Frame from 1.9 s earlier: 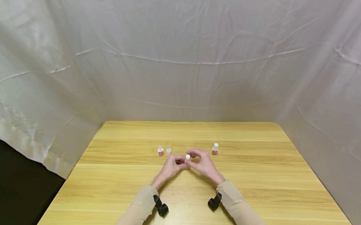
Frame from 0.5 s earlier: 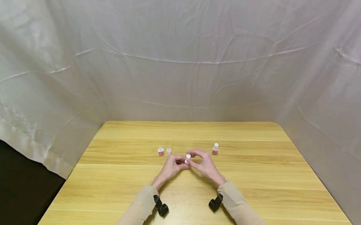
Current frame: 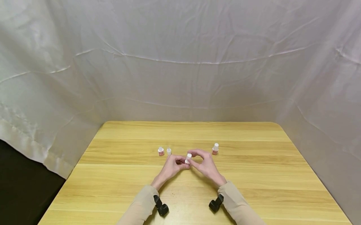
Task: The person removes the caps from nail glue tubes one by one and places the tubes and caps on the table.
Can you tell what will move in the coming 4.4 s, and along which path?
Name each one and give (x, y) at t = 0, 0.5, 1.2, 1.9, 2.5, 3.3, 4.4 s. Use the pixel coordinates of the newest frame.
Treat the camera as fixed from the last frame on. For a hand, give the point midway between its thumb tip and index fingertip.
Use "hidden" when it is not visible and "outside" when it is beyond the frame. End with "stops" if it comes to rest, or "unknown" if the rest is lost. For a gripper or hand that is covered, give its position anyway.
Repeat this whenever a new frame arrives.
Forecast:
white cap with brush: (189, 156) (190, 156) (192, 154) (194, 153) (196, 151) (199, 151) (200, 153)
right hand: (189, 157) (190, 156) (192, 153) (195, 152) (198, 151) (201, 151) (202, 152)

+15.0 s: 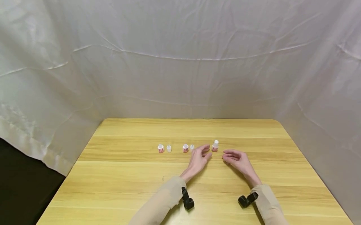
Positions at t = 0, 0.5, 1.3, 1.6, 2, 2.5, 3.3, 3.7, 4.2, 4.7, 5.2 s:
small nail glue bottle with pink label and white cap: (215, 146) (215, 146) (215, 146) (215, 146) (215, 147) (214, 149) (210, 153) (208, 154) (203, 157) (199, 158) (195, 159)
left hand: (211, 149) (214, 146) (218, 146) (218, 146) (217, 148) (216, 150) (213, 154) (210, 156) (206, 159) (202, 161) (198, 162)
right hand: (224, 155) (225, 156) (225, 156) (225, 156) (225, 156) (225, 156) (225, 156) (225, 156) (223, 156) (219, 155) (209, 156)

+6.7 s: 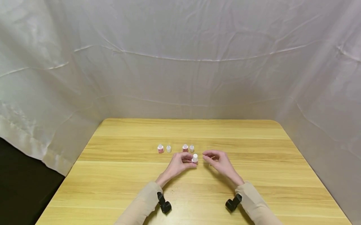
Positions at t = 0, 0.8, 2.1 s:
right hand: (204, 156) (199, 155) (194, 159)

